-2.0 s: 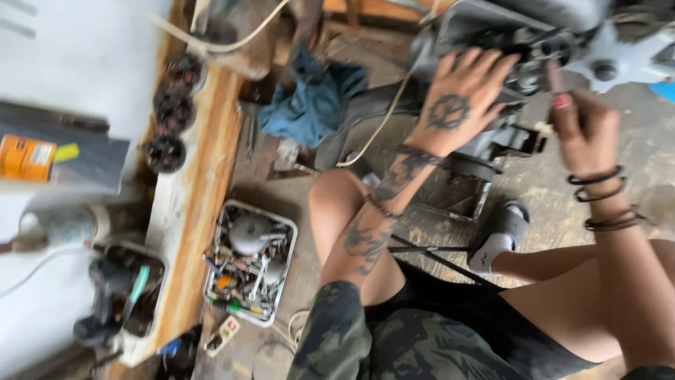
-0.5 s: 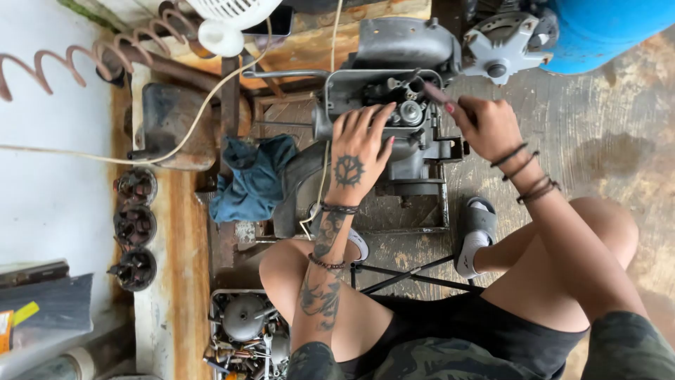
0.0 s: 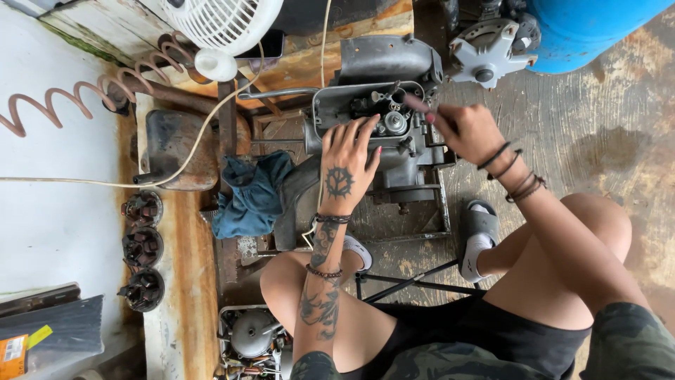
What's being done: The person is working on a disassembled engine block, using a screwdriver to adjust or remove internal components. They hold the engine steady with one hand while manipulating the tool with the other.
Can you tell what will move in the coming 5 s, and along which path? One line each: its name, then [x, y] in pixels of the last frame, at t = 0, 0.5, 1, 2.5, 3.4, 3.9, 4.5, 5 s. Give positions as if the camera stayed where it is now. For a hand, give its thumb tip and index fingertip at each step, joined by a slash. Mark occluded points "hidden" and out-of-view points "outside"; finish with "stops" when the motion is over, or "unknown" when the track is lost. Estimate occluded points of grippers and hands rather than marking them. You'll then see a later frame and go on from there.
pink toothbrush: [424, 110] [426, 125] [427, 110] outside [402, 132] [414, 114] [422, 112] [434, 113]
right hand: [429, 120]/[442, 128] [435, 131]/[439, 131] [441, 122]/[442, 113] outside [414, 138]/[415, 128] [419, 115]/[435, 107] [411, 121]/[436, 107] [419, 122]/[444, 112]

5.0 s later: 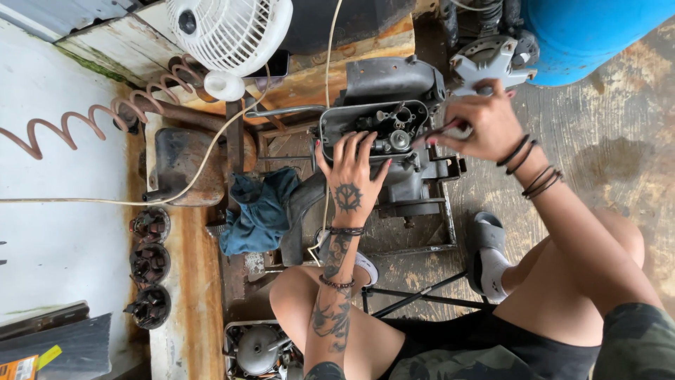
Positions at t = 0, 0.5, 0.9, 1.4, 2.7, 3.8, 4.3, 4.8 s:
pink toothbrush: [441, 131] [437, 126] [423, 150] [410, 156] [440, 129] [436, 137] [442, 176] [459, 181]
right hand: [426, 140]/[451, 129] [427, 133]/[451, 120] [419, 157]/[441, 150] [409, 162]/[432, 157] [448, 134]/[450, 128] [441, 143]/[444, 140] [429, 156]/[429, 168] [442, 166]/[440, 186]

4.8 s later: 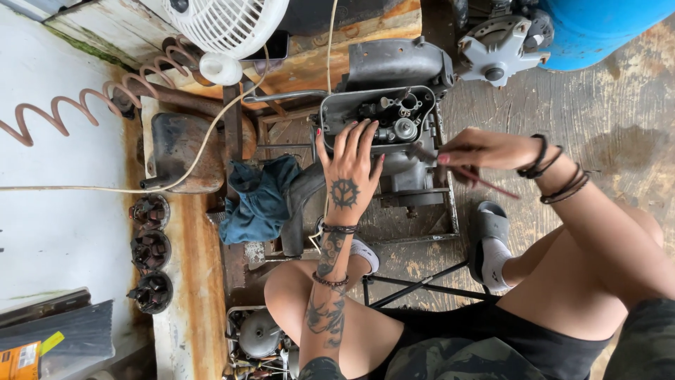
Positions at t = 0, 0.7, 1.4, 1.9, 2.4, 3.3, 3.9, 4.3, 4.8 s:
pink toothbrush: [464, 172] [441, 126] [427, 117] [440, 129] [443, 127] [447, 122] [450, 125] [426, 142] [423, 148]
right hand: [447, 156]/[444, 177] [442, 130]/[444, 127] [433, 122]/[441, 118] [446, 130]/[452, 132] [450, 133]/[453, 127] [457, 127]/[463, 119] [454, 129]/[456, 125] [433, 149]/[431, 141] [429, 154]/[432, 150]

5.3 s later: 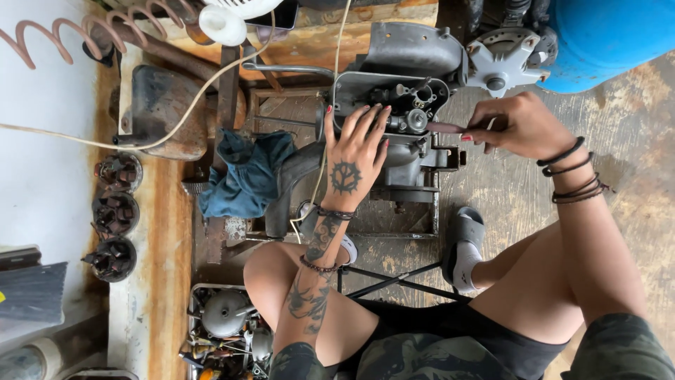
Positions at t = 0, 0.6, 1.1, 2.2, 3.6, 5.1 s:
pink toothbrush: [460, 130] [485, 106] [424, 95] [427, 97] [420, 106] [422, 105]
left hand: [385, 137]/[389, 107] [378, 133]/[375, 116] [357, 120]/[313, 88] [345, 120]/[312, 91] [350, 121]/[316, 95] [327, 123]/[315, 96]
right hand: [468, 138]/[472, 134] [492, 112]/[488, 102] [438, 111]/[445, 97] [434, 86]/[446, 56] [434, 97]/[420, 107] [440, 103]/[433, 101]

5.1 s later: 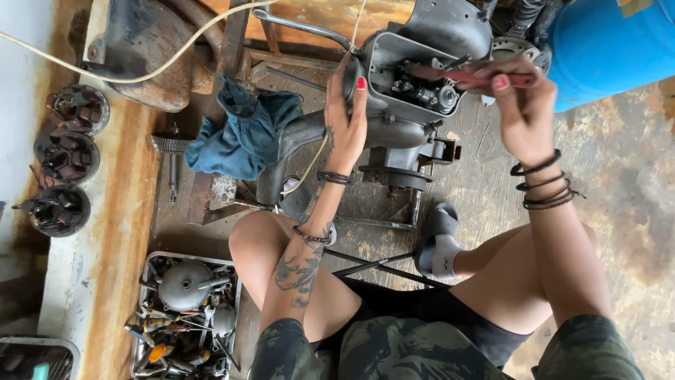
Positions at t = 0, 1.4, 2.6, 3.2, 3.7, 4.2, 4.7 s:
pink toothbrush: [470, 78] [477, 67] [442, 94] [449, 75] [449, 74] [421, 89] [450, 62]
left hand: [361, 84]/[348, 54] [357, 82]/[326, 59] [354, 82]/[334, 57] [359, 84]/[345, 61] [358, 86]/[346, 62] [334, 81]/[334, 62] [333, 84]/[327, 68]
right hand: [493, 78]/[481, 76] [510, 47]/[479, 58] [458, 95]/[429, 92] [472, 55]/[452, 64] [476, 52]/[467, 61] [424, 88]/[417, 89] [464, 61]/[457, 58]

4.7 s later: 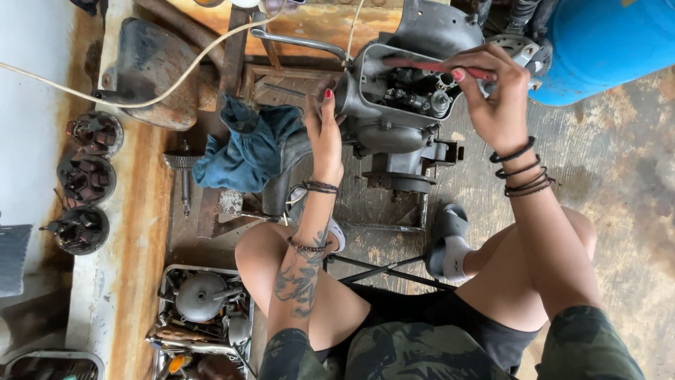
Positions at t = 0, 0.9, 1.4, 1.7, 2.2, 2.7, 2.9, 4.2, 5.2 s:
pink toothbrush: [439, 68] [494, 72] [471, 108] [465, 144] [414, 145] [402, 163] [411, 163] [401, 205] [397, 209]
left hand: [328, 96]/[323, 81] [322, 97]/[326, 86] [337, 98]/[327, 75] [341, 98]/[330, 64] [347, 92]/[324, 81] [335, 106]/[324, 86] [326, 112]/[318, 98] [330, 112]/[351, 127] [371, 153]/[350, 131]
right hand: [452, 66]/[446, 64] [514, 52]/[507, 67] [500, 120]/[495, 116] [479, 162]/[481, 154] [416, 149]/[424, 160] [409, 170]/[423, 178] [416, 168]/[427, 178] [400, 213]/[406, 217] [395, 217]/[398, 221]

